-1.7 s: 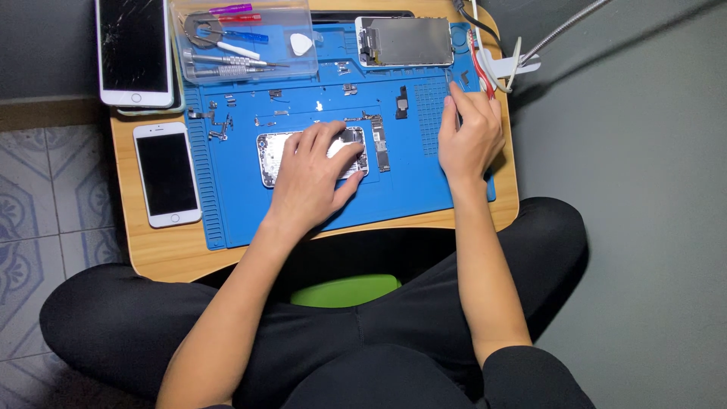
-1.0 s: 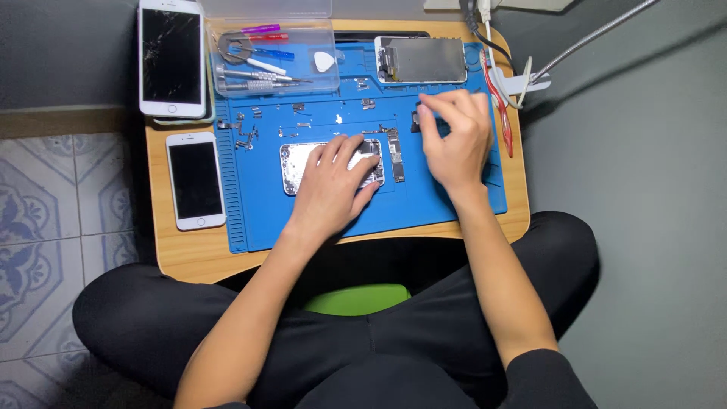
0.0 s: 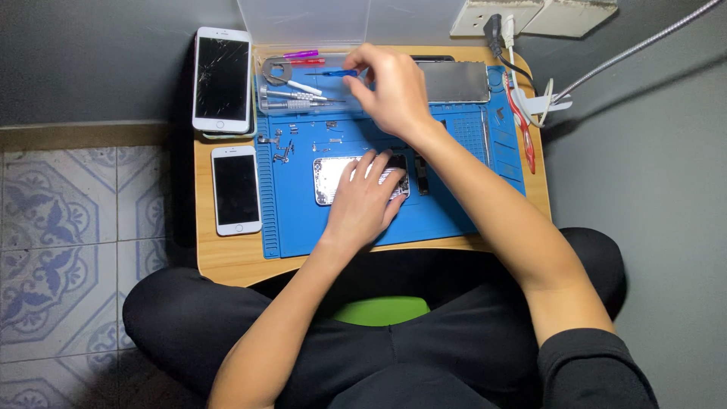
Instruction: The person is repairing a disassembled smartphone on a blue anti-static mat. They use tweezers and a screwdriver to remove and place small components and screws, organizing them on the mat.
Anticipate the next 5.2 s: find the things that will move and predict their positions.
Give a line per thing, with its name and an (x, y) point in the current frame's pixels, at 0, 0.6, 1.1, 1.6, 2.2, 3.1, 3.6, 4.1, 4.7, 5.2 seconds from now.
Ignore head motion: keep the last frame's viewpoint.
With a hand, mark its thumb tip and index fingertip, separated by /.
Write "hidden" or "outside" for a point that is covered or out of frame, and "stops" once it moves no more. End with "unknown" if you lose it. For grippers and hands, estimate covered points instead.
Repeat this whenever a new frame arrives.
blue-handled screwdriver: (336, 74) (492, 151) (486, 148) (437, 162) (432, 164) (422, 167) stops
right hand: (347, 78)/(348, 70) (484, 149)/(494, 134) (478, 151)/(490, 139) (423, 165)/(441, 155) (422, 167)/(436, 157) (416, 165)/(421, 165) stops

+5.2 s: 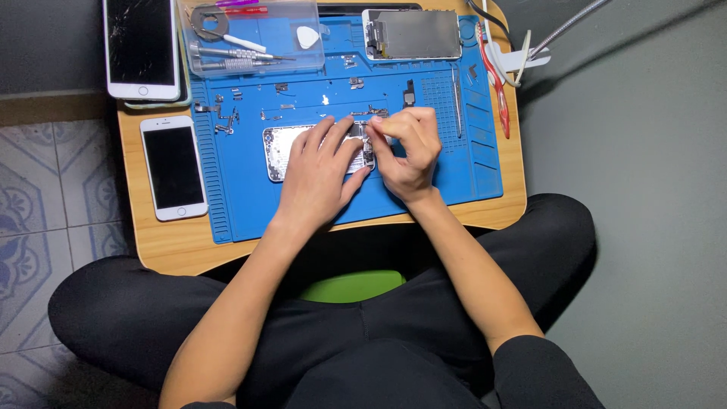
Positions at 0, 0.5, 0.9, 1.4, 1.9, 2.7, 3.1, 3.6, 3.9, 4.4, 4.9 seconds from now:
blue-handled screwdriver: (371, 127) (375, 129) (372, 123) (375, 126) (376, 129) (379, 128) (384, 126) (414, 151) (402, 139) (412, 127) (381, 105)
left hand: (366, 170)/(358, 146) (366, 169)/(358, 145) (366, 169)/(358, 145) (367, 170)/(358, 146) (366, 169)/(359, 145) (366, 171)/(361, 142) (364, 172)/(361, 142) (366, 172)/(366, 146) (365, 178)/(366, 139) (362, 180)/(363, 139) (369, 184)/(370, 142)
right hand: (367, 125)/(371, 128) (369, 127)/(376, 128) (364, 128)/(367, 120) (368, 124)/(373, 126) (366, 124)/(377, 133) (370, 124)/(382, 130) (380, 123)/(395, 124) (400, 147)/(417, 156) (411, 138)/(423, 151) (428, 127)/(432, 126) (392, 107)/(394, 102)

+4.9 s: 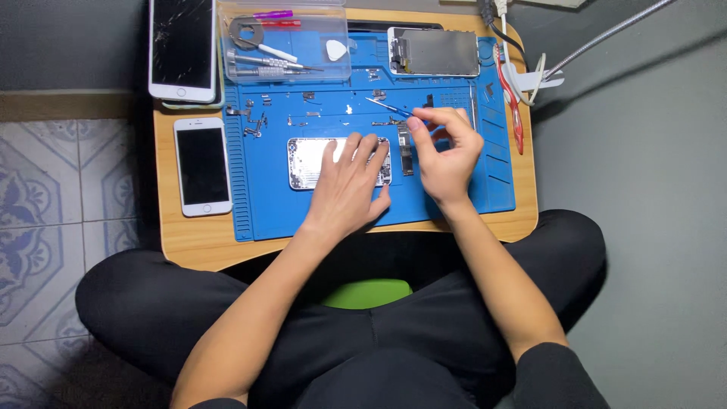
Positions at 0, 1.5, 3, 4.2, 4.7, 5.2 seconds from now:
blue-handled screwdriver: (400, 112) (297, 39) stops
curved metal tweezers: (473, 110) hidden (506, 111) (480, 172) (482, 171) (450, 149)
open silver phone housing: (340, 164) (346, 163) (347, 160) (347, 160) (347, 160) (355, 163)
left hand: (383, 188)/(386, 148) (408, 188)/(389, 142) (404, 184)/(395, 145) (403, 183)/(395, 144) (403, 182)/(395, 144) (398, 162)/(398, 154)
right hand: (411, 114)/(413, 110) (433, 38)/(427, 34) (508, 110)/(518, 99) (458, 165)/(458, 168) (459, 164)/(455, 168) (420, 151)/(417, 152)

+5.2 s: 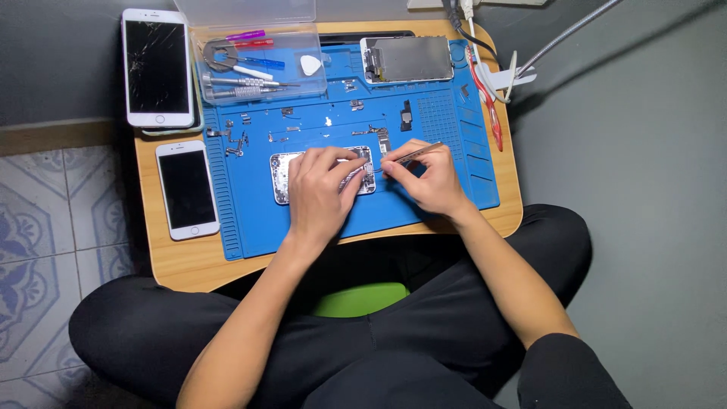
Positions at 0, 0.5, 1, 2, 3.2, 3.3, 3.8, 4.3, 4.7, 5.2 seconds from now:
curved metal tweezers: (412, 155) (417, 151) (413, 190) (410, 195) (411, 192) (413, 191) (410, 143) (398, 148) stops
left hand: (364, 171)/(364, 164) (364, 170)/(366, 169) (367, 166)/(367, 166) (365, 165)/(366, 164) (364, 168)/(366, 166) (364, 168)/(365, 165) (372, 183)/(358, 159) stops
right hand: (383, 159)/(381, 161) (386, 158)/(383, 162) (378, 174)/(379, 175) (379, 175)/(376, 179) (379, 176)/(377, 178) (380, 175)/(379, 177) (383, 135)/(381, 140) (373, 142)/(371, 147) stops

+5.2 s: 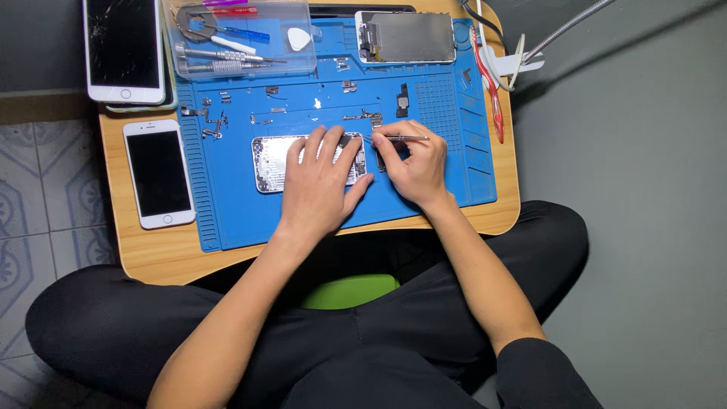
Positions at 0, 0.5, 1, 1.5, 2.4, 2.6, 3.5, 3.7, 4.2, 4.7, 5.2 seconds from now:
blue-handled screwdriver: (245, 34) (245, 34) (245, 34) (245, 34) (245, 34) (245, 34) (253, 33) (256, 31) (401, 98) (388, 115) (392, 116)
curved metal tweezers: (401, 139) (403, 138) (401, 139) (409, 139) (454, 83) (451, 85) hidden hidden hidden hidden hidden
left hand: (370, 175)/(358, 142) (370, 175)/(358, 142) (370, 175)/(358, 142) (370, 175)/(358, 142) (371, 177)/(357, 141) (370, 178)/(358, 140) (368, 179)/(353, 156) (371, 177)/(355, 148) (371, 178)/(360, 143) stops
right hand: (376, 130)/(374, 135) (377, 129)/(374, 135) (375, 130)/(372, 136) (384, 127)/(381, 132) (452, 97)/(454, 87) (449, 106)/(450, 91) (262, 41)/(263, 22) (266, 37)/(270, 26) (393, 99)/(395, 93) (381, 121)/(388, 100) (382, 125)/(395, 99)

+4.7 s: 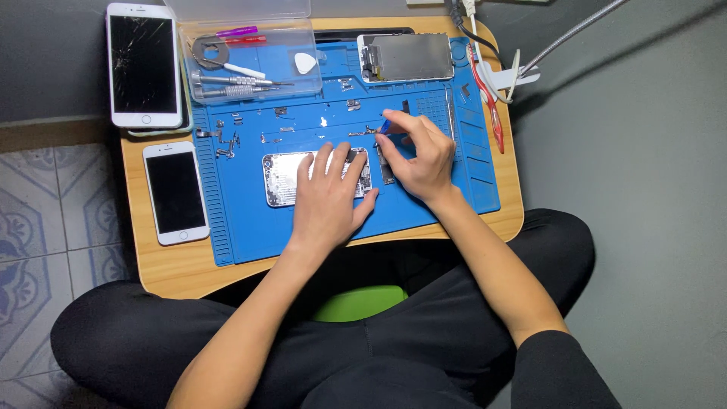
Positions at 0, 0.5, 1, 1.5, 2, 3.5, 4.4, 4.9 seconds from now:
blue-handled screwdriver: (385, 126) (390, 127) (384, 131) (381, 131) (380, 132) (397, 140) stops
left hand: (373, 190)/(363, 156) (376, 190)/(364, 157) (376, 191)/(365, 158) (376, 192)/(364, 158) (375, 191)/(364, 159) (369, 175)/(366, 171) stops
right hand: (379, 132)/(384, 113) (380, 136)/(391, 112) (376, 141)/(388, 113) (374, 142)/(384, 115) (373, 142)/(383, 114) (383, 157)/(411, 117) stops

